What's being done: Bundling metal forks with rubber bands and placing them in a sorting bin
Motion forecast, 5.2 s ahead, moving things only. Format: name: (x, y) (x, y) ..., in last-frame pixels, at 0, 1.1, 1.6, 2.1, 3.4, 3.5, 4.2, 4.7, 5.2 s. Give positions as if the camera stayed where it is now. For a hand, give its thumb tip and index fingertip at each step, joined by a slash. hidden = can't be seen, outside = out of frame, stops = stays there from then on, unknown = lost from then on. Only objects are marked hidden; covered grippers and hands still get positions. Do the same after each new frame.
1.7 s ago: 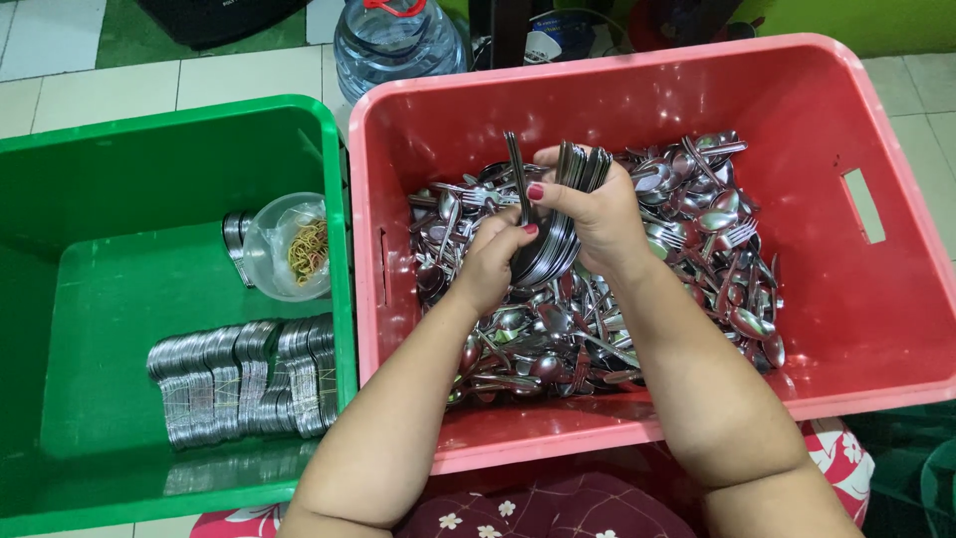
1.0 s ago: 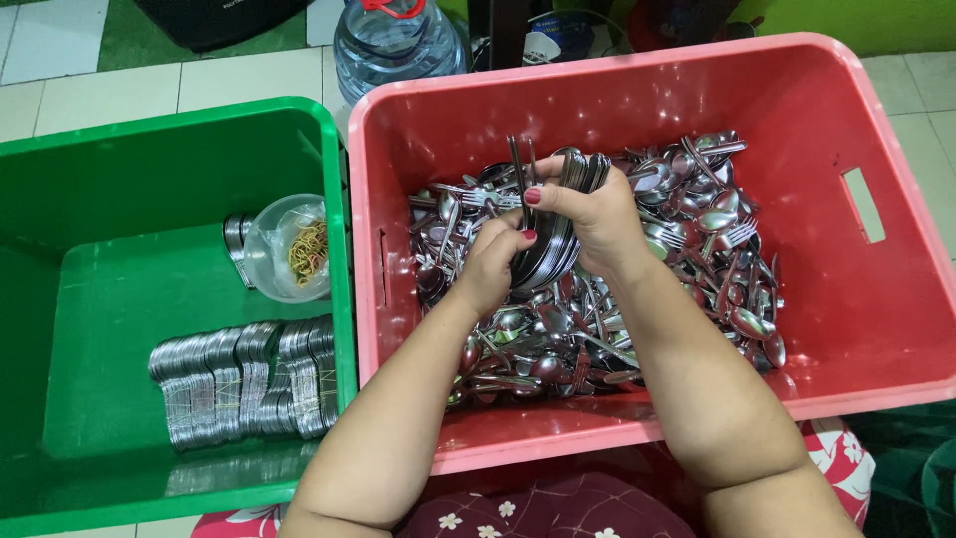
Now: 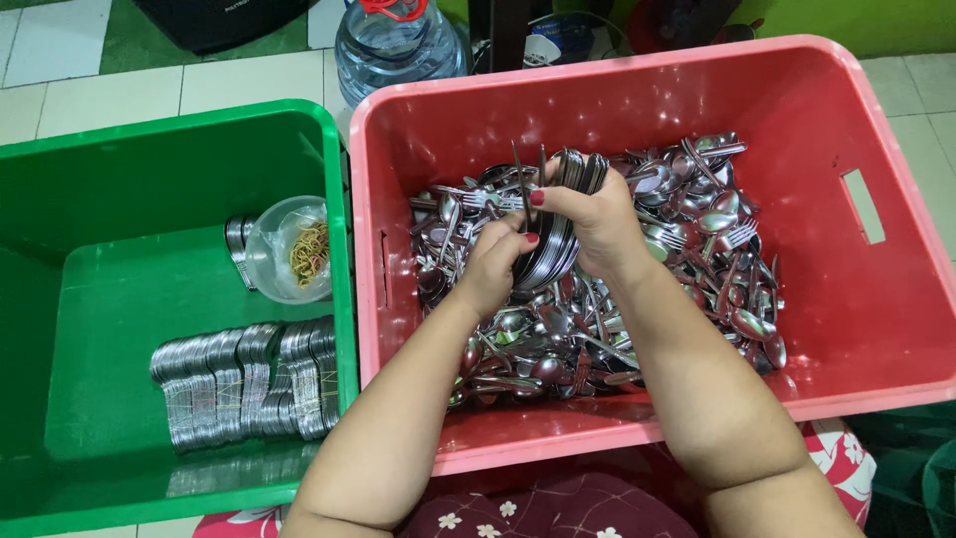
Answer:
thick stack of metal forks: (556, 224) (557, 220) (547, 230) (540, 237) (522, 245) (524, 244) (520, 240) (508, 238) (497, 233)
left hand: (535, 243)/(557, 229) (548, 269)/(560, 243) (575, 291)/(559, 256) (563, 279)/(546, 279) (550, 275)/(553, 272) (547, 275)/(550, 272) (538, 267)/(548, 260) (525, 239)/(536, 240) (521, 240)/(519, 242)
right hand: (532, 196)/(546, 173) (533, 198)/(542, 180) (518, 197)/(514, 194) (548, 159)/(509, 159) (519, 223)/(511, 168) (521, 225)/(517, 171) (532, 208)/(529, 172) (526, 188)/(528, 173) (550, 152)/(552, 146)

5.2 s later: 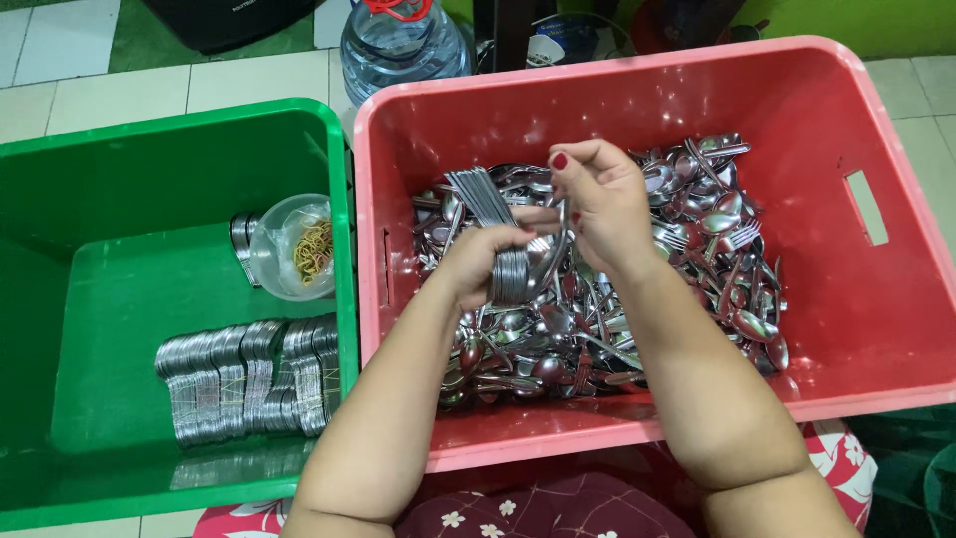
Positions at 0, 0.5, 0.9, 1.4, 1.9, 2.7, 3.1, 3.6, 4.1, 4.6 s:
thick stack of metal forks: (500, 232) (512, 248) (521, 253) (540, 256) (509, 259) (443, 266) (429, 293) (392, 315) (508, 253) (522, 247)
yellow rubber band: hidden hidden hidden hidden hidden hidden hidden (319, 240) (455, 240) hidden
left hand: (525, 239)/(522, 241) (537, 276)/(536, 262) (551, 285)/(542, 291) (569, 304)/(539, 259) (524, 323)/(528, 304) (465, 343)/(458, 303) (336, 232)/(341, 219) (316, 247)/(316, 247) (439, 253)/(449, 242) (492, 241)/(516, 224)
right hand: (554, 151)/(556, 145) (508, 202)/(506, 186) (487, 232)/(486, 208) (531, 180)/(525, 190) (476, 232)/(477, 227) (419, 253)/(407, 263) (417, 262)/(423, 297) (372, 288)/(387, 322) (480, 234)/(463, 215) (511, 232)/(508, 247)

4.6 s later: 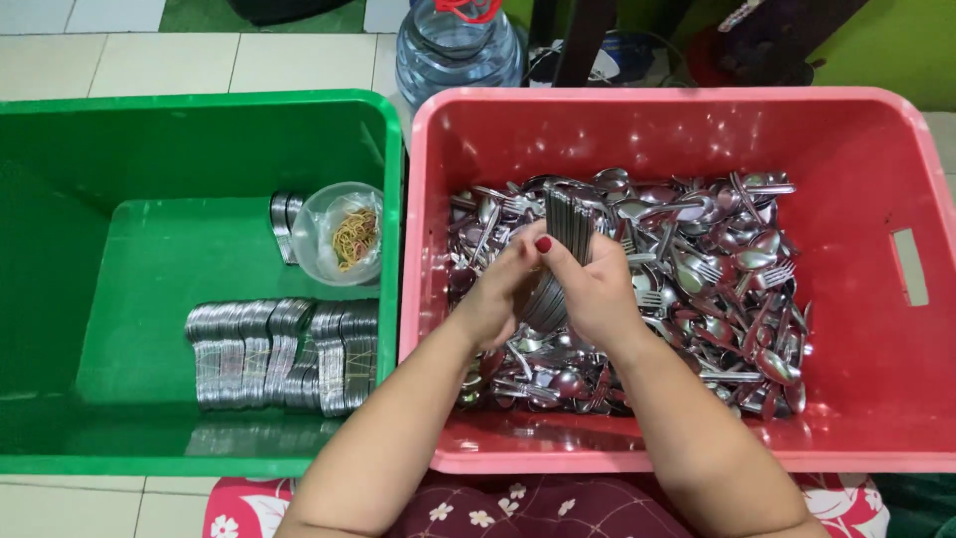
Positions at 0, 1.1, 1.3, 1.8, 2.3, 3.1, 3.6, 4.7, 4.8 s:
thick stack of metal forks: (560, 257) (511, 243) (507, 245) (517, 248) (519, 245) (497, 238) (525, 252) (552, 312) (570, 304)
yellow rubber band: hidden (553, 238) (547, 237) (566, 235) (591, 225) (572, 255) (610, 225) (550, 286) (558, 294)
left hand: (533, 248)/(555, 233) (556, 255)/(550, 239) (556, 245)/(551, 239) (558, 258)/(553, 255) (550, 262)/(548, 248) (524, 240)/(528, 254) (557, 252)/(552, 289) (546, 357)/(548, 340) (559, 350)/(554, 334)
right hand: (551, 241)/(546, 255) (558, 234)/(553, 216) (560, 235)/(558, 222) (588, 216)/(584, 209) (573, 226)/(601, 216) (610, 272)/(616, 297) (581, 231)/(594, 184) (550, 290)/(531, 278) (582, 271)/(529, 268)

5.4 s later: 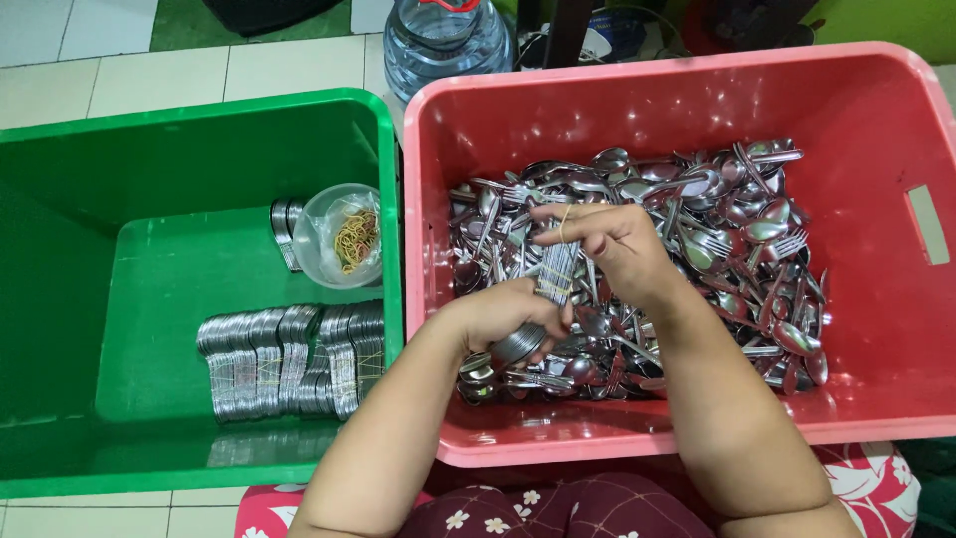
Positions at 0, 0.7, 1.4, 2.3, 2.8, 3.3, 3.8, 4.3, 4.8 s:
thick stack of metal forks: (550, 287) (544, 260) (518, 291) (357, 236) (403, 199) (401, 189) (339, 170) stops
yellow rubber band: (559, 269) (545, 248) (559, 262) (390, 253) (415, 215) hidden hidden hidden hidden
left hand: (559, 329)/(557, 328) (556, 315)/(564, 294) (547, 332)/(556, 298) (372, 216)/(357, 190) (407, 193)/(389, 175) (420, 206)/(395, 169) (495, 220)/(502, 177) (533, 158)/(529, 140) (546, 156)/(544, 139)
right hand: (598, 242)/(540, 240) (550, 226)/(547, 219) (569, 208)/(561, 209) (546, 441)/(532, 424) (631, 504)/(616, 486) (564, 490)/(544, 462) (602, 286)/(597, 264) (599, 231)/(606, 227) (582, 304)/(602, 291)

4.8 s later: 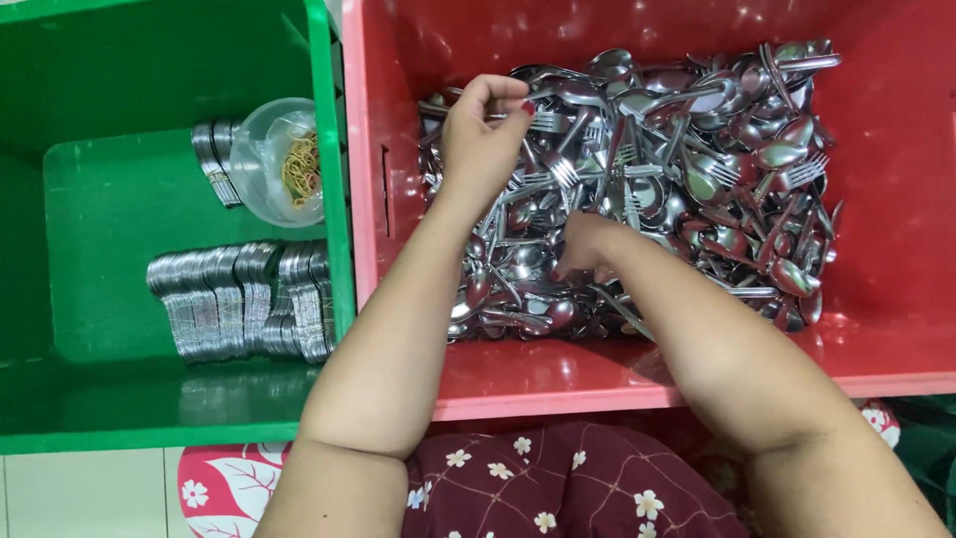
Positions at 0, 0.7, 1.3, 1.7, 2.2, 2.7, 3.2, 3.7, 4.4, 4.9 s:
small bunch of metal forks: hidden (567, 168) (567, 108) (524, 77) (516, 93) (502, 97) (504, 73) (540, 81) (516, 91) (502, 91)
left hand: (524, 115)/(522, 94) (530, 126)/(532, 103) (593, 157)/(587, 168) (521, 107)/(557, 141) (528, 112)/(556, 134) (514, 103)/(539, 108) (507, 89)/(540, 99) (533, 91)/(581, 92) (522, 93)/(560, 82) (499, 91)/(536, 95)
right hand: (564, 282)/(586, 267) (582, 181)/(583, 162) (568, 129)/(559, 128) (584, 219)/(604, 196) (643, 107)/(630, 90) (535, 189)/(534, 156) (569, 193)/(561, 181) (559, 247)/(545, 236) (642, 109)/(633, 129) (513, 206)/(545, 178)

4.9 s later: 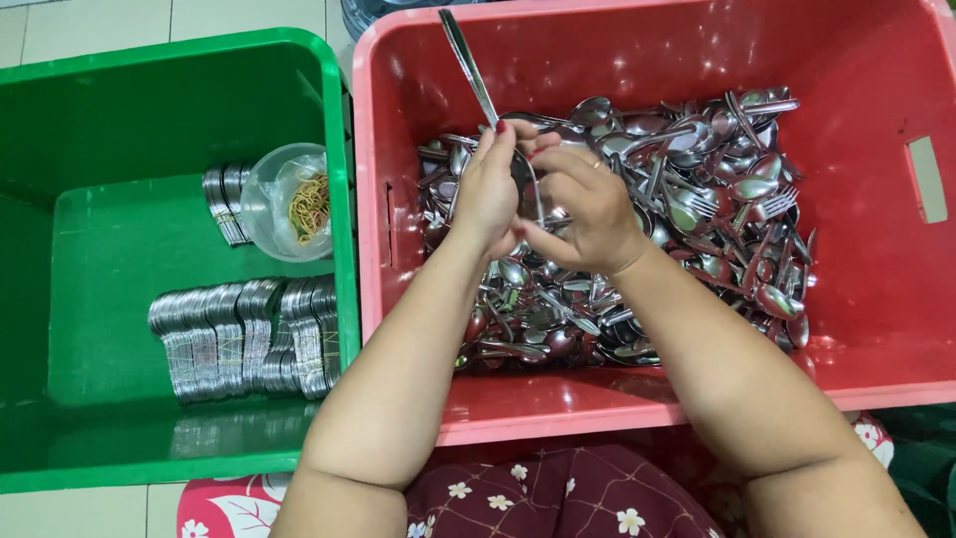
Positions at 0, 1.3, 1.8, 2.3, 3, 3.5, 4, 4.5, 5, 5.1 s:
small bunch of metal forks: (494, 123) (491, 136) (465, 128) (462, 119) (494, 123) (481, 125) (500, 114) (499, 116) (503, 114) (507, 115)
left hand: (492, 123)/(526, 126) (507, 139)/(514, 142) (480, 124)/(494, 120) (477, 115)/(491, 104) (511, 131)/(527, 124) (496, 119)/(512, 116) (509, 118)/(522, 93) (520, 124)/(533, 112) (513, 126)/(537, 130) (518, 126)/(539, 135)
right hand: (505, 224)/(535, 198) (579, 156)/(580, 133) (513, 232)/(517, 220) (551, 314)/(516, 319) (613, 145)/(612, 123) (565, 170)/(570, 175) (542, 204)/(534, 197) (540, 189)/(538, 171) (601, 219)/(603, 194) (604, 219)/(600, 184)

